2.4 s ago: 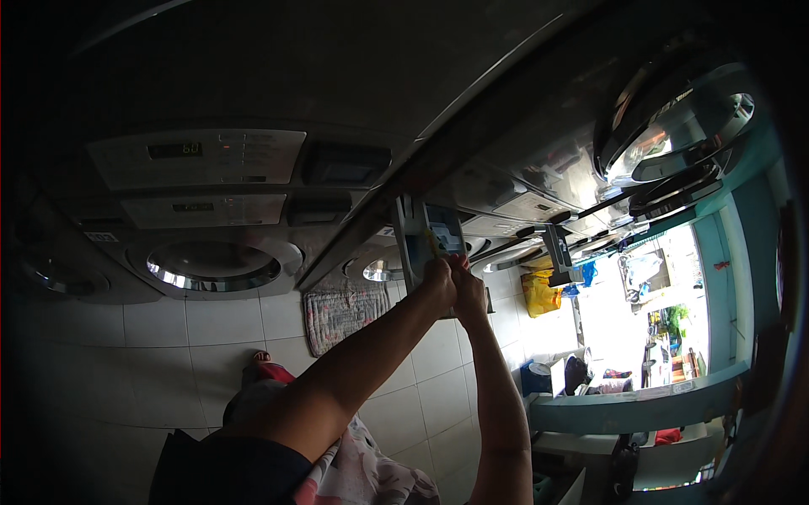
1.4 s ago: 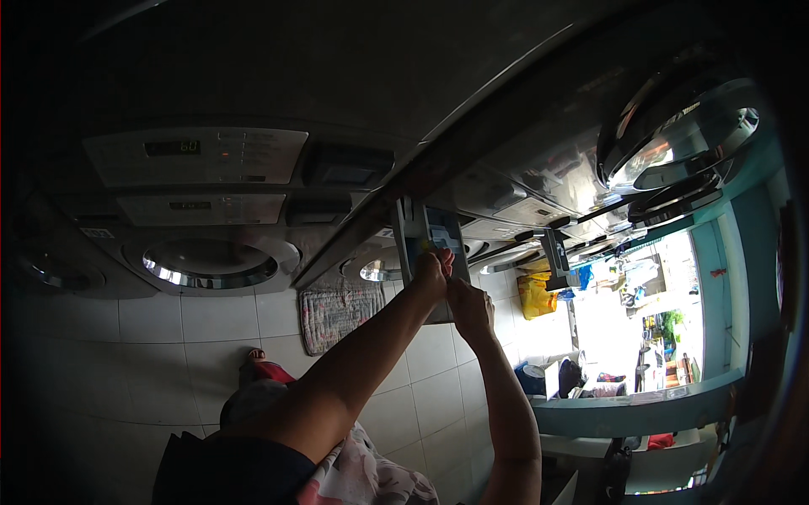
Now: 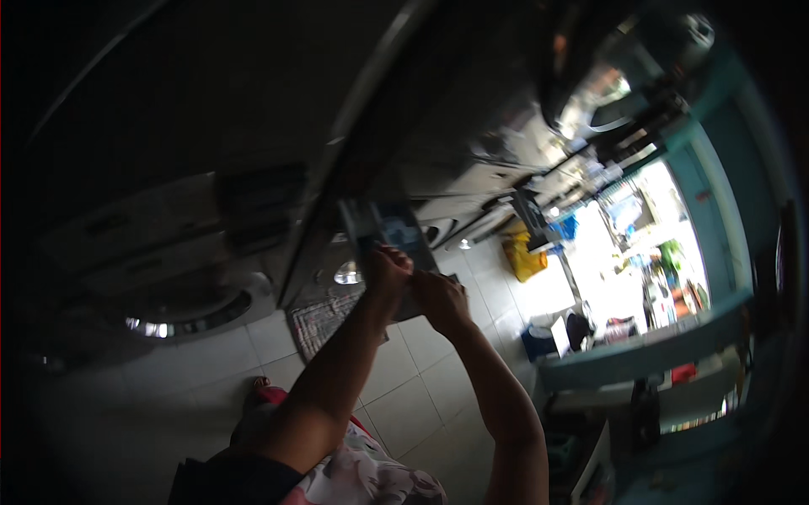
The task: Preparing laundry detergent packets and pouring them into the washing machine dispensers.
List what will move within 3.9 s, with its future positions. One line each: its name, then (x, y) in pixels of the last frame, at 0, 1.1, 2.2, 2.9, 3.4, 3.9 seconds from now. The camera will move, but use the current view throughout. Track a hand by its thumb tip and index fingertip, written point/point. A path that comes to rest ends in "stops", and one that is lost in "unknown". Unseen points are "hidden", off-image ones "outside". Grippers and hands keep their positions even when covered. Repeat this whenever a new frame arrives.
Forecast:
yellow detergent sachet: hidden hidden (434, 244) (85, 465) hidden hidden
left hand: (379, 241)/(381, 247) (378, 242)/(396, 240) outside outside outside unknown
right hand: (415, 285)/(415, 279) (423, 259)/(421, 257) (441, 264)/(431, 265) (101, 468)/(103, 473) unknown

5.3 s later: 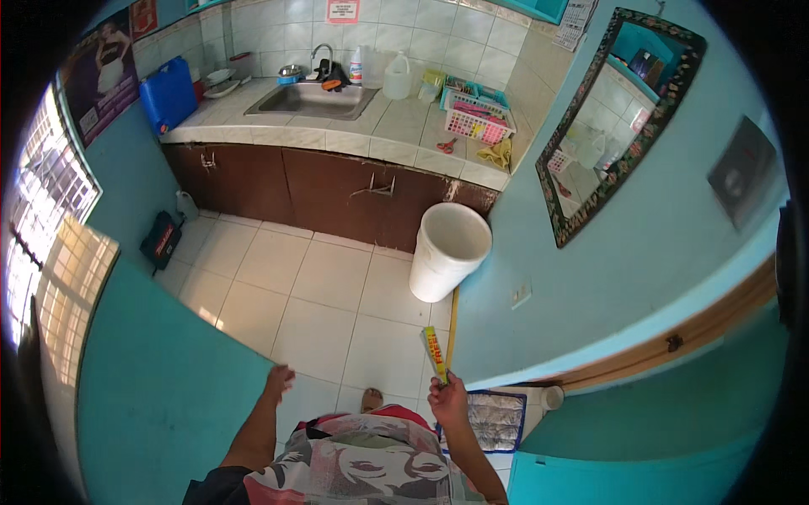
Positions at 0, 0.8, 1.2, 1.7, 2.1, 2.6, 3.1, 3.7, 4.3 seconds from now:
yellow detergent sachet: (435, 353) (471, 225) hidden hidden hidden hidden hidden hidden hidden
left hand: (286, 367)/(287, 366) (293, 216)/(291, 219) (342, 92)/(337, 89) (350, 15)/(361, 3) (323, 18)/(345, 4) (368, 60)/(381, 67) (412, 65)/(413, 71) (387, 62)/(387, 70) (379, 58)/(381, 70)
right hand: (452, 374)/(444, 370) (484, 231)/(476, 233) (463, 161)/(465, 161) (426, 39)/(425, 23) (392, 27)/(412, 13) (417, 103)/(416, 108) (408, 113)/(409, 115) (409, 83)/(416, 87) (414, 87)/(422, 90)

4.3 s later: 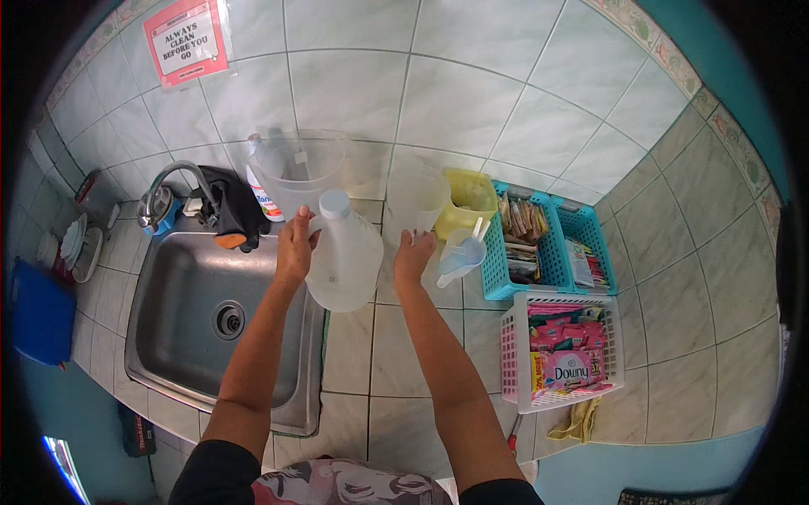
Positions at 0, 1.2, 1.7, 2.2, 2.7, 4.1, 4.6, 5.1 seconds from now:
white gallon jug: (343, 256) (369, 229) (373, 209) stops
labeled clear plastic pitcher: (416, 199) (404, 312) (384, 301) stops
small blue scoop: (464, 252) (464, 252) (464, 252) (465, 255) (459, 313) stops
white plastic spoon: hidden hidden hidden hidden (480, 231) (455, 230) (443, 232) (442, 235)
left hand: (299, 205)/(316, 227) (314, 198)/(338, 204) (316, 204)/(321, 198) (281, 313)/(283, 307) (318, 358)/(318, 352) (317, 366)/(317, 361) (321, 368)/(324, 366) (324, 366)/(329, 365)
right hand: (406, 232)/(424, 229) (415, 356)/(415, 357) (418, 331)/(416, 331) (457, 269)/(453, 272) (455, 333)/(454, 336) (454, 242)/(469, 228) (453, 245)/(455, 238) (444, 249)/(456, 238)

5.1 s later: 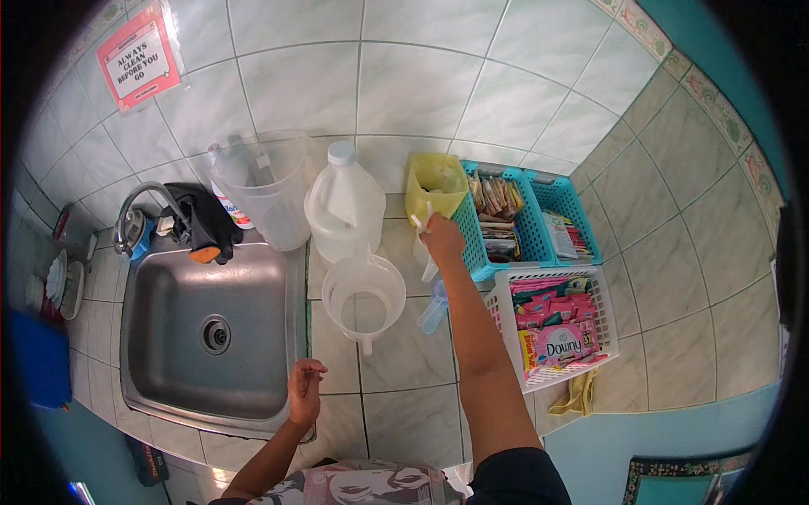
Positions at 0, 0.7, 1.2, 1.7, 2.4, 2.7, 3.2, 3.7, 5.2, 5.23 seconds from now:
labeled clear plastic pitcher: (364, 298) (364, 298) (364, 298) (364, 298) (364, 298) (364, 298) (364, 298) (364, 304) (396, 354) (395, 354)
small clear measuring cup: (425, 249) (425, 249) (439, 242) (499, 250) (287, 360) (308, 351) (292, 374) (300, 372) (299, 365) (299, 365)
white plastic spoon: (417, 223) (498, 247) (452, 351) (416, 336) stops
white plastic spoon: (430, 211) (430, 211) (433, 228) (495, 221) (270, 350) (299, 343) (298, 363) (304, 360) (311, 347) (311, 347)
small clear scoop: hidden (486, 271) (479, 332) (458, 351) (424, 381) (424, 381) (424, 381) (424, 381) hidden hidden
left hand: (314, 371)/(319, 369) (428, 329)/(427, 307) (436, 271)/(421, 260) (452, 278)/(446, 268) (272, 374)/(272, 355) (289, 356)/(294, 337) (300, 376)/(302, 363) (281, 370)/(288, 377) (278, 350)/(281, 361) (278, 351)/(282, 361)
right hand: (422, 238)/(432, 225) (481, 245)/(483, 246) (455, 348)/(452, 336) (438, 321)/(432, 304) (426, 283)/(428, 275) (437, 278)/(439, 266) (342, 393)/(335, 373) (363, 360)/(381, 346) (429, 331)/(441, 348) (426, 331)/(439, 347)

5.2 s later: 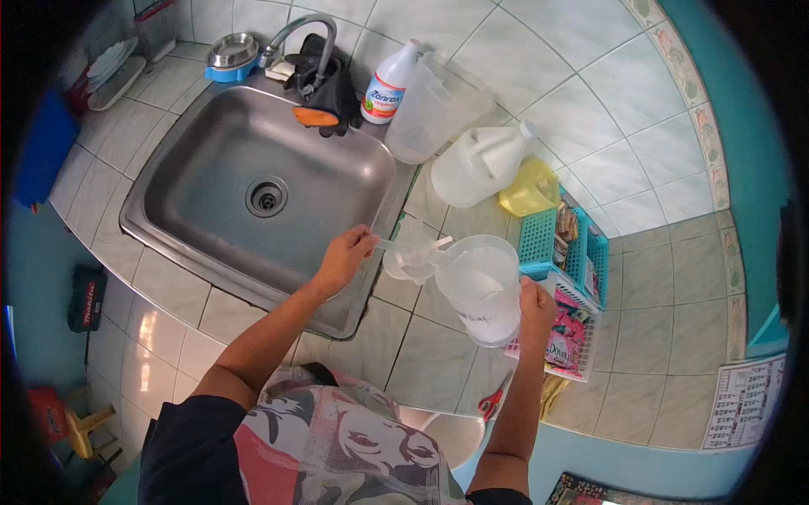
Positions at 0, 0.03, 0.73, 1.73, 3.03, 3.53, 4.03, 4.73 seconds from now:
labeled clear plastic pitcher: (482, 288) (482, 287) (483, 285) (483, 282) (504, 280) (479, 284) stops
right hand: (526, 280)/(521, 297) (525, 278)/(521, 296) (521, 271)/(526, 291) (521, 268)/(528, 286) (548, 283)/(544, 306) (517, 278)/(515, 294) (510, 271)/(516, 288) (509, 267)/(517, 283)

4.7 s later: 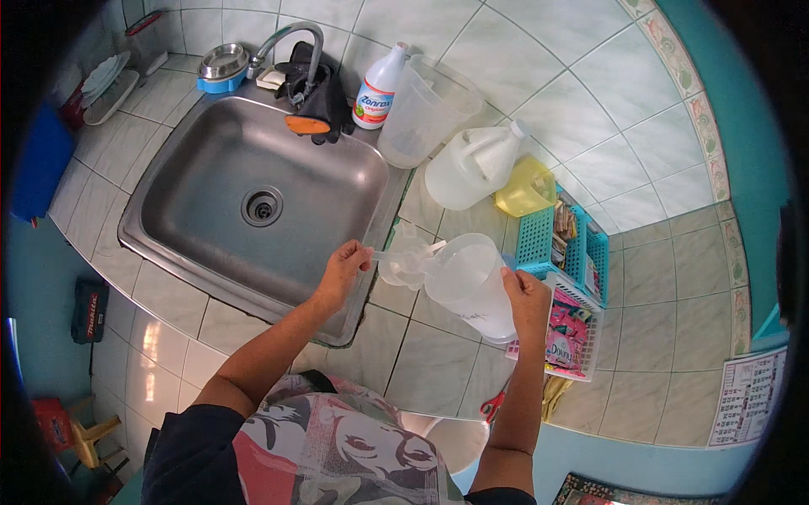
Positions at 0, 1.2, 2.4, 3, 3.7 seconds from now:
labeled clear plastic pitcher: (471, 284) (516, 270) (482, 231) stops
left hand: (369, 249)/(364, 261) (368, 247)/(361, 258) (362, 247)/(352, 255) (379, 273)/(376, 268) (367, 288)/(376, 285)
right hand: (505, 270)/(514, 286) (566, 268)/(560, 294) (505, 256)/(495, 271) (515, 288)/(515, 284) (506, 300)/(507, 295)

